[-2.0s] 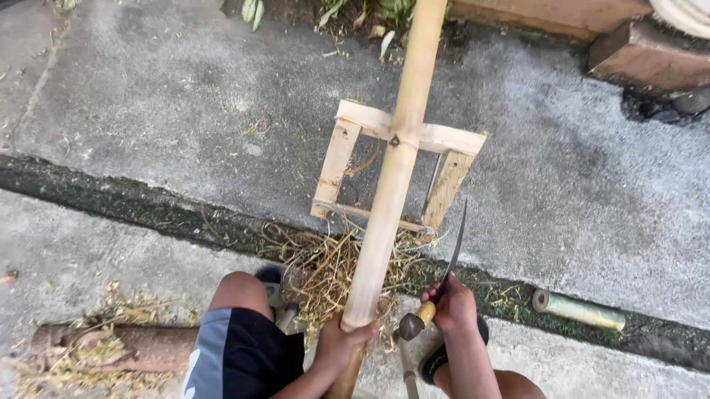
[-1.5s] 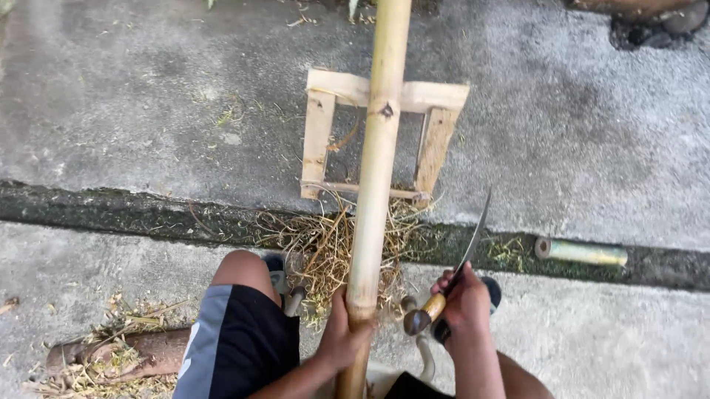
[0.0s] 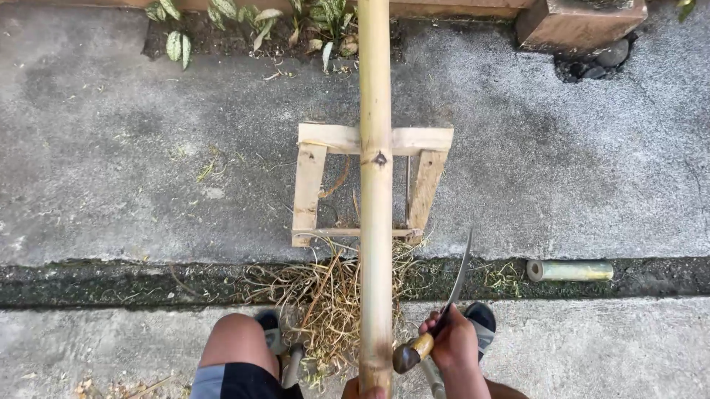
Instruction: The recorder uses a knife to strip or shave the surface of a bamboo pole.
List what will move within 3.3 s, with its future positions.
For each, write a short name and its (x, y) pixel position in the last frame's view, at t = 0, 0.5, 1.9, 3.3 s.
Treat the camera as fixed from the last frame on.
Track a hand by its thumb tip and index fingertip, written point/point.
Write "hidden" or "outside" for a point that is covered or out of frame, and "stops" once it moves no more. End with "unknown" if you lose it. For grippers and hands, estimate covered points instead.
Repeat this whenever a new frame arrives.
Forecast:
long bamboo pole: (376, 179) (381, 141) (386, 127) (432, 160)
curved knife with wooden handle: (448, 308) (486, 299) outside (381, 190)
right hand: (454, 303)/(444, 308) (491, 304)/(478, 309) outside (465, 398)/outside

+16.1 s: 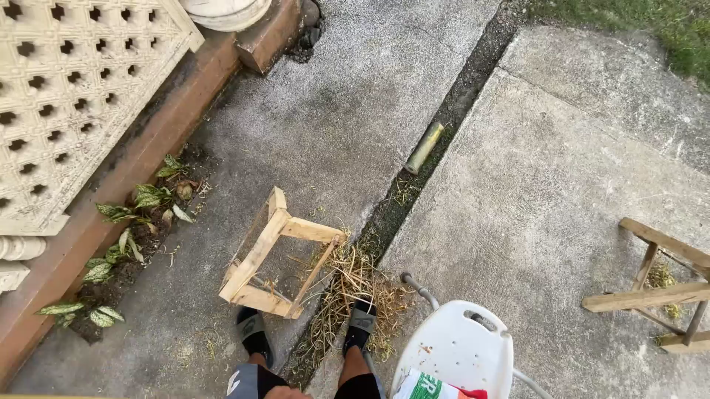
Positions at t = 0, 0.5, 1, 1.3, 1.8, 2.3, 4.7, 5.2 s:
long bamboo pole: hidden hidden outside outside outside (295, 388) outside (400, 384)

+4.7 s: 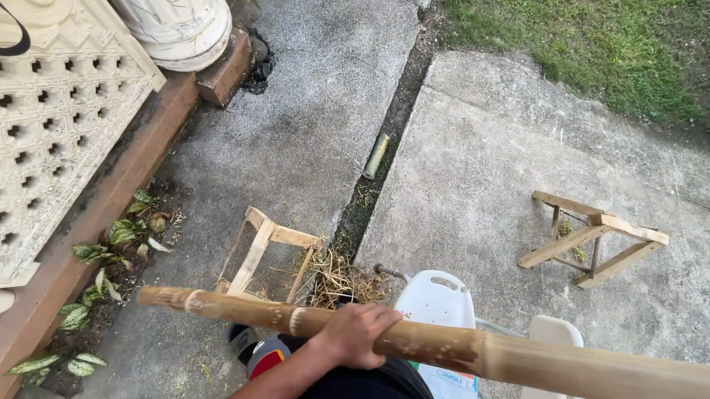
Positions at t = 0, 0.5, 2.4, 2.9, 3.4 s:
long bamboo pole: (477, 351) (380, 324) (275, 357) (257, 364) (293, 326)
left hand: (382, 359)/(397, 318) (231, 371)/(243, 338) unknown

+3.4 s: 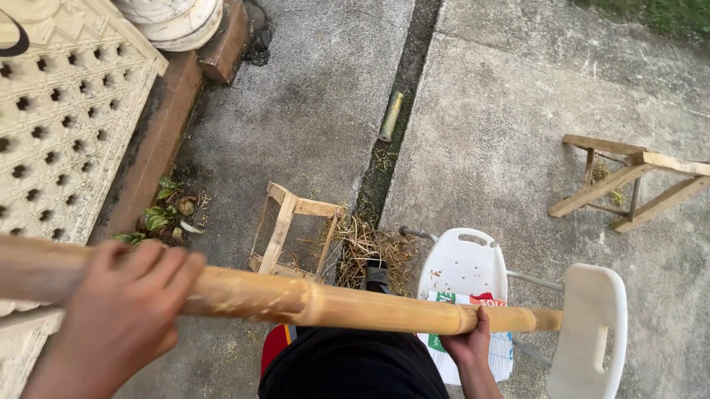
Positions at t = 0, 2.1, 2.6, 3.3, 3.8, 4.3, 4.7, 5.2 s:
long bamboo pole: (311, 304) (435, 266) (441, 272) (444, 269) (441, 261) (423, 260) (422, 265) (416, 267)
white printed feed sack: (472, 338) (462, 314) (453, 307) (438, 295) (437, 300) (462, 255) (437, 241) (430, 257)
left hand: (165, 323)/(192, 254) (350, 252)/(356, 236) (362, 257)/(365, 249) (362, 260)/(367, 247) (361, 252)/(366, 242) (363, 255)/(367, 243) (371, 257)/(372, 250) (378, 268)/(379, 252)
right hand: (483, 307)/(455, 301) (493, 339)/(511, 344) unknown

